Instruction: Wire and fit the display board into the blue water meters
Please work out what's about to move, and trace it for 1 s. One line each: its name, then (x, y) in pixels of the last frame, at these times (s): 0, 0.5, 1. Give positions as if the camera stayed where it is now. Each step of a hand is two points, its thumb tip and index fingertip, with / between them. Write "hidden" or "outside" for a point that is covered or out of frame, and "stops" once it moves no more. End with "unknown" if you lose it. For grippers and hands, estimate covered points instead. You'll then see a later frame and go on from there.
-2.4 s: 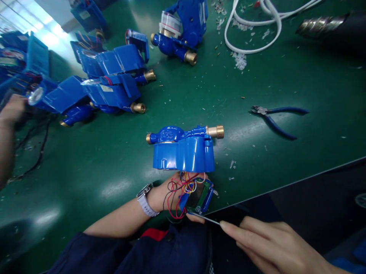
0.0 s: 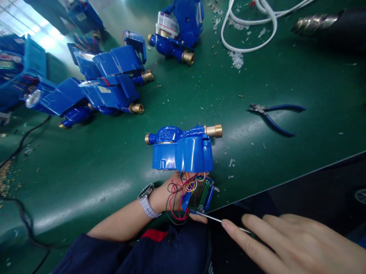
screwdriver with dark green handle: (217, 220) (217, 219) (211, 217)
right hand: (272, 242)/(225, 224) (265, 239)/(225, 224) (249, 235)/(217, 220)

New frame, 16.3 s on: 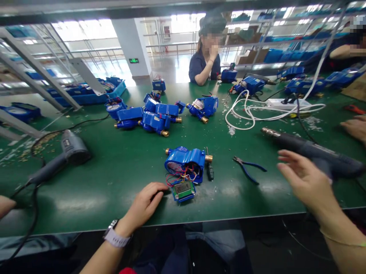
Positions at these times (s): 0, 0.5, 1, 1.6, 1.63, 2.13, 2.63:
green display board in blue cover: (184, 191) (187, 191) (193, 191) (191, 197) (192, 196) (193, 190) (191, 190)
screwdriver with dark green handle: (209, 168) (213, 169) (231, 196) (222, 205) (223, 203) (235, 180) (222, 168)
left hand: (161, 193)/(167, 191) (176, 202)/(183, 183) (188, 207)/(198, 181) (190, 217)/(198, 184) (191, 216)/(198, 184) (189, 205)/(196, 181) (168, 173)/(172, 174)

